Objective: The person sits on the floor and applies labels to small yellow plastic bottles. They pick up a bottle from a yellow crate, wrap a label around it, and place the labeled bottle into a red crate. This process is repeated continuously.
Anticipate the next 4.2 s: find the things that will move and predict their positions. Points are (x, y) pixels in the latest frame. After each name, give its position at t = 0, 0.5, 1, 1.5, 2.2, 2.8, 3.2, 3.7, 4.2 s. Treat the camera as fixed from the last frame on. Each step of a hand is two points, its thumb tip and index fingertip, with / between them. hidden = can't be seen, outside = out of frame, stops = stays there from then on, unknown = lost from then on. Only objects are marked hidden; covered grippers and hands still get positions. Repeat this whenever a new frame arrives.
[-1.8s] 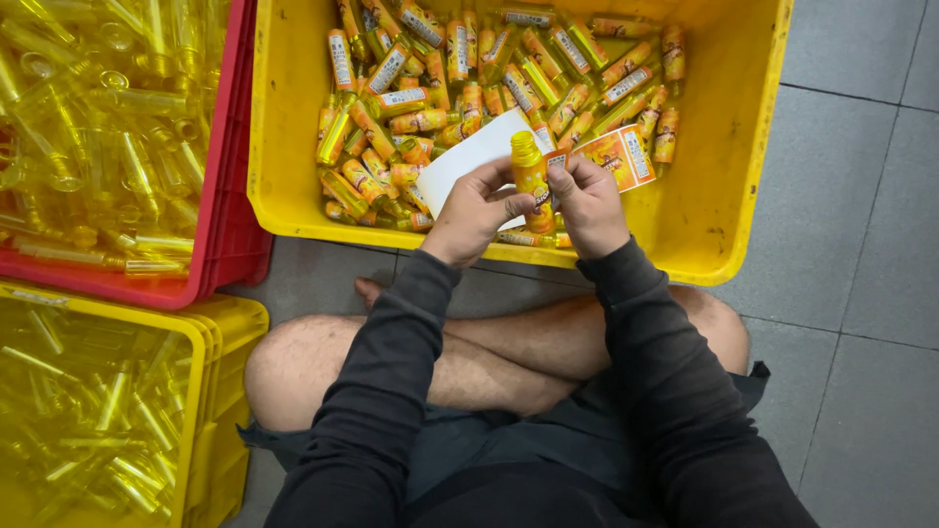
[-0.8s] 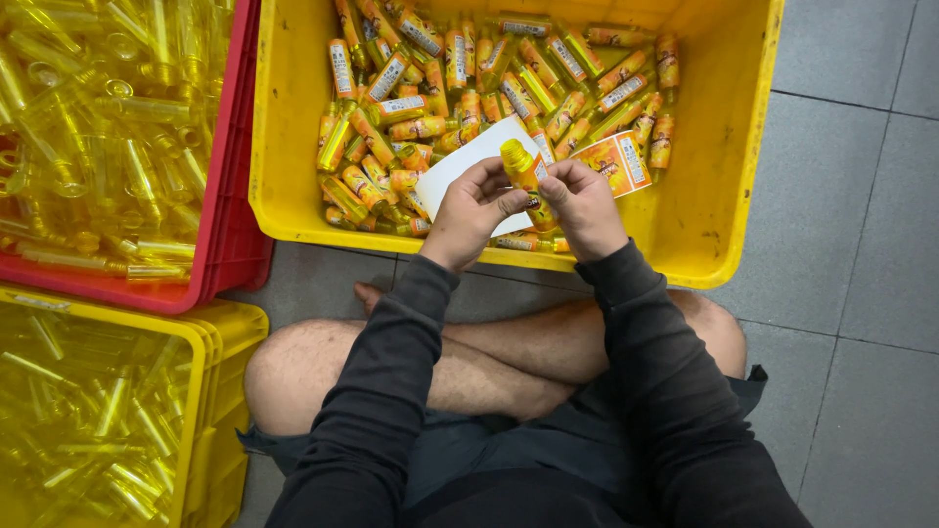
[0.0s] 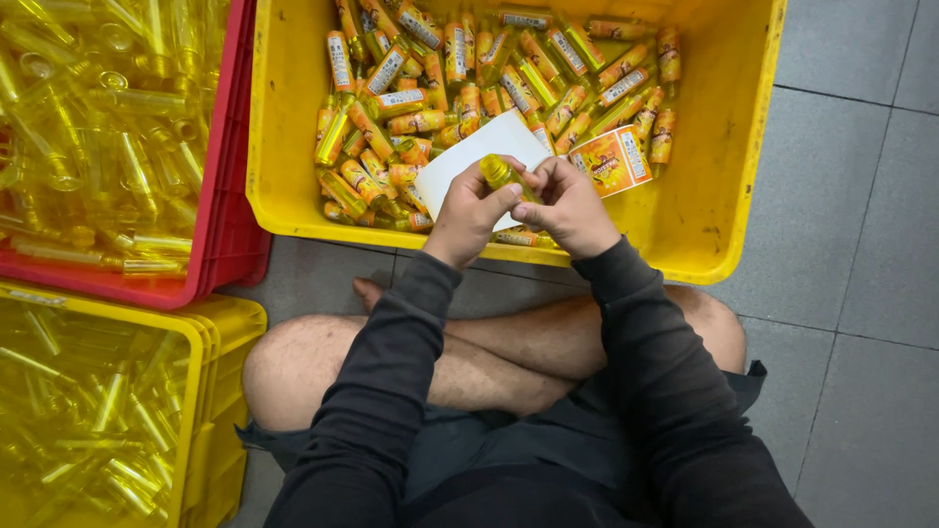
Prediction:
small yellow plastic bottle: (509, 185) (495, 187) (505, 179) (509, 172) (518, 162) (478, 132) (449, 138) stops
white backing strip with orange labels: (469, 158) (469, 158) (469, 158) (469, 158) (469, 158) (469, 158) (469, 158) (485, 193) (448, 186)
left hand: (520, 187)/(522, 168) (506, 177)/(502, 172) (507, 171)/(496, 157) (491, 162)/(489, 146) (507, 176)/(492, 128) (455, 140)/(400, 111) (480, 192)/(451, 141) (485, 164)/(448, 126) (492, 182)/(402, 92)
right hand: (510, 213)/(534, 187) (511, 202)/(514, 178) (514, 202)/(521, 164) (514, 203)/(526, 158) (526, 194)/(545, 153) (540, 173)/(564, 121) (562, 172)/(564, 153) (613, 160)/(618, 134) (569, 187)/(566, 179)

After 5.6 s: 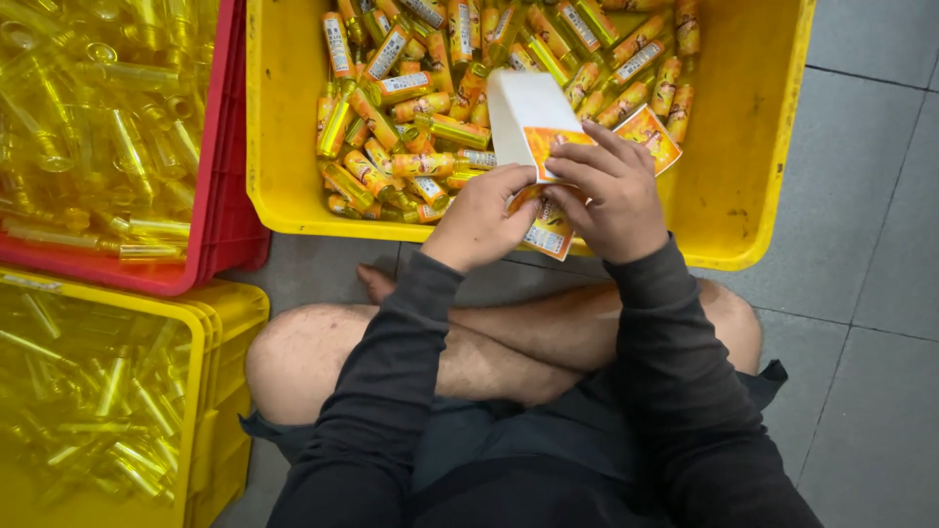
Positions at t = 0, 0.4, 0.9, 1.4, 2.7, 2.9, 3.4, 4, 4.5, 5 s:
small yellow plastic bottle: hidden hidden hidden hidden hidden hidden (472, 120) (510, 142) (514, 147) (531, 159)
white backing strip with orange labels: (540, 144) (536, 156) (538, 164) (531, 130) (588, 104) stops
orange Passion label: (560, 153) (562, 172) (575, 176) hidden (223, 184) (302, 178) (608, 150) (579, 180) (577, 179) (566, 186)
orange Passion label: hidden hidden hidden (502, 151) (580, 123) stops
left hand: (534, 202)/(548, 189) (534, 207)/(553, 191) (544, 208)/(560, 189) (487, 152)/(432, 108) (160, 217)/(135, 199) (131, 213)/(127, 214) (484, 169)/(450, 109) (498, 158)/(511, 112) (503, 147)/(513, 114) (515, 144)/(517, 124)
right hand: (541, 189)/(545, 165) (545, 207)/(554, 174) (584, 170)/(577, 167) (717, 146)/(708, 147) (230, 183)/(229, 186) (307, 181)/(325, 200) (617, 160)/(611, 154) (572, 165)/(573, 160) (593, 159)/(582, 161) (577, 167)/(571, 167)

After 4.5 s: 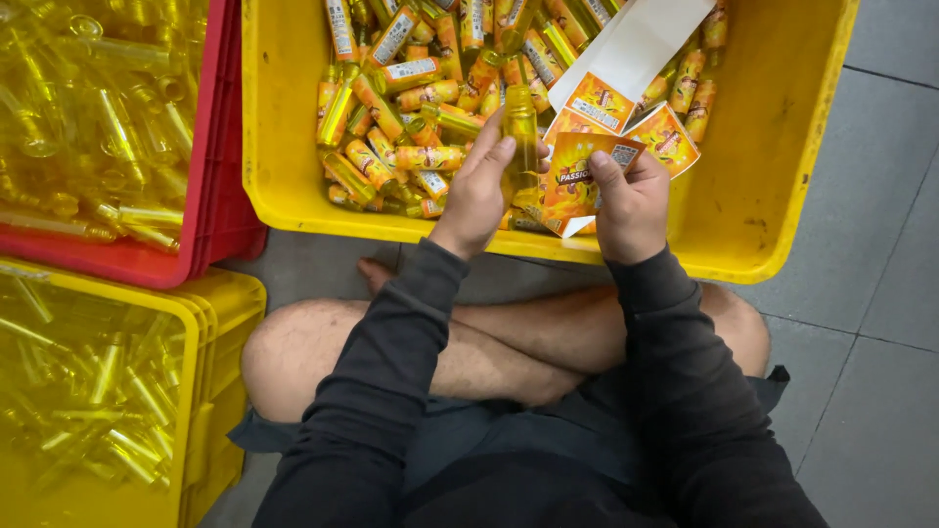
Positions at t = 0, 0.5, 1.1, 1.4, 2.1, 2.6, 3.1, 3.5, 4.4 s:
small yellow plastic bottle: (519, 139) (535, 154) (535, 155) (536, 157) (539, 165) (540, 162) (534, 170) (546, 173) (563, 175)
orange Passion label: (587, 176) (572, 185) (568, 183) (568, 183) (565, 183) (569, 176) (557, 183) (561, 185) (566, 186)
left hand: (506, 141)/(520, 102) (519, 139)/(524, 113) (526, 145)/(536, 113) (521, 148)/(540, 115) (522, 160)/(553, 124) (565, 227)/(554, 132) (513, 147)/(559, 128) (558, 189)/(566, 132) (563, 201)/(564, 157)
right hand: (606, 156)/(594, 156) (587, 165)/(581, 163) (583, 164)/(576, 163) (581, 164)/(575, 165) (577, 165)/(570, 168) (599, 152)/(586, 170) (585, 156)/(577, 173) stops

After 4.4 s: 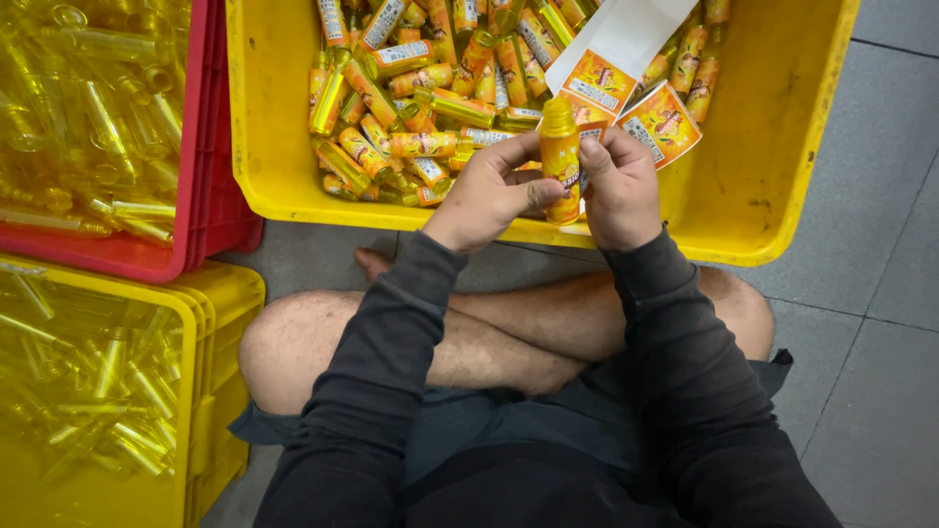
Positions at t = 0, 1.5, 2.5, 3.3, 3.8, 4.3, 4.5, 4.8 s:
small yellow plastic bottle: (560, 161) (398, 84) (404, 89) stops
white backing strip with orange labels: (606, 66) (606, 66) (577, 94) (541, 80) (532, 83) (565, 117) (535, 83) (567, 15)
orange Passion label: (563, 173) (389, 85) (401, 92) stops
orange Passion label: (597, 84) (597, 84) (578, 102) (548, 136) (545, 148) (638, 112) (769, 58) (503, 141)
left hand: (561, 188)/(562, 142) (422, 108)/(346, 63) (528, 177)/(531, 88) (522, 168)/(544, 93) (525, 179)/(544, 95) (502, 167)/(518, 75) (475, 147)/(439, 64) (444, 132)/(440, 84)
right hand: (588, 138)/(582, 158) (559, 168)/(583, 139) (585, 151)/(612, 95) (557, 160)/(550, 138) (551, 164)/(545, 148) (688, 88)/(656, 110) (805, 109)/(786, 90) (490, 190)/(527, 152)

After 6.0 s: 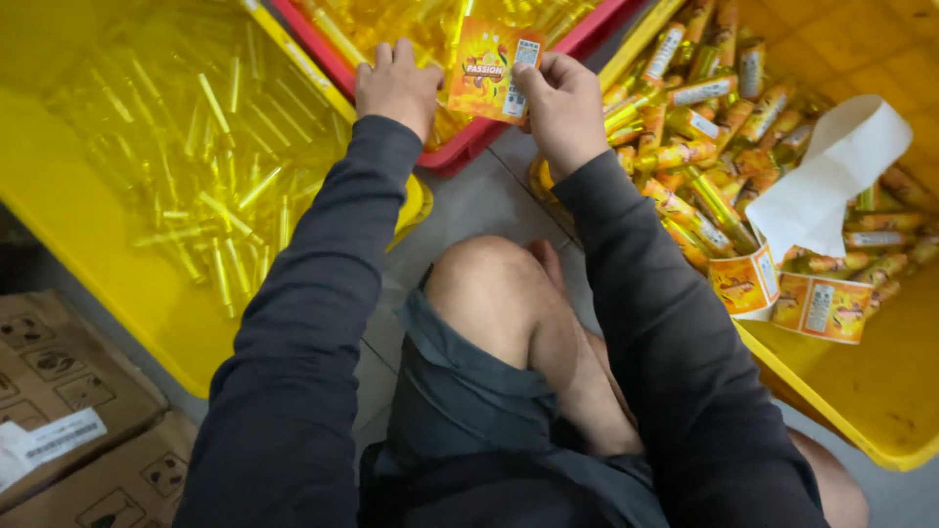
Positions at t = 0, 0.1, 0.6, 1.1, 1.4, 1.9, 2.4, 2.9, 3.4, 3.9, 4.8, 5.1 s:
small yellow plastic bottle: hidden hidden (684, 74) (814, 252) (801, 250) (813, 259) (823, 275) (834, 279) (853, 271) (857, 309) stops
orange Passion label: (494, 70) (506, 73) (790, 190) (876, 316) (852, 307) (841, 302) (835, 308) (863, 316) (900, 347) (847, 339) stops
left hand: (427, 91)/(427, 80) (425, 91)/(420, 81) (654, 132)/(641, 100) (797, 255)/(821, 237) (811, 259)/(792, 221) (821, 262)/(796, 230) (812, 269)/(843, 248) (812, 282)/(839, 256) (845, 243)/(856, 286) (850, 288)/(897, 300) (859, 283)/(905, 299) (856, 282)/(904, 299)
right hand: (524, 69)/(519, 73) (537, 73)/(528, 78) (818, 214)/(819, 208) (916, 322)/(906, 328) (876, 312)/(871, 315) (868, 310)/(858, 314) (872, 313)/(856, 323) (908, 317)/(889, 332) outside/(928, 356) (885, 342)/(871, 348) (890, 336)/(874, 336) (886, 336)/(872, 334)

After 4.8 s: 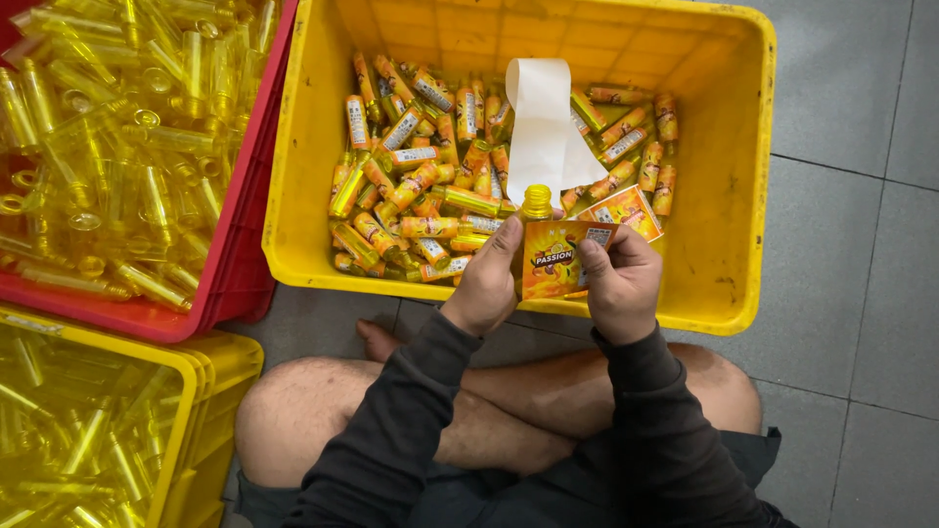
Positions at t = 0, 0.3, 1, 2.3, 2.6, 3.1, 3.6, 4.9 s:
small yellow plastic bottle: (536, 239) (535, 240) (548, 244) (545, 244) (560, 250) (560, 244) (554, 217) (548, 220)
orange Passion label: (565, 260) (565, 260) (575, 258) (564, 259) (569, 261) (564, 256) (555, 229) (553, 230)
left hand: (513, 223)/(561, 213) (512, 224)/(561, 213) (567, 308)/(570, 220) (555, 270)/(556, 209) (557, 282)/(562, 240) (553, 274)/(560, 232) (541, 235)/(544, 203) (552, 243)/(562, 226)
right hand: (586, 243)/(584, 248) (585, 245)/(584, 247) (597, 241)/(594, 246) (601, 239)/(597, 254) (601, 240)/(598, 255) (595, 235)/(589, 250) (585, 212)/(586, 238) (559, 214)/(562, 211)

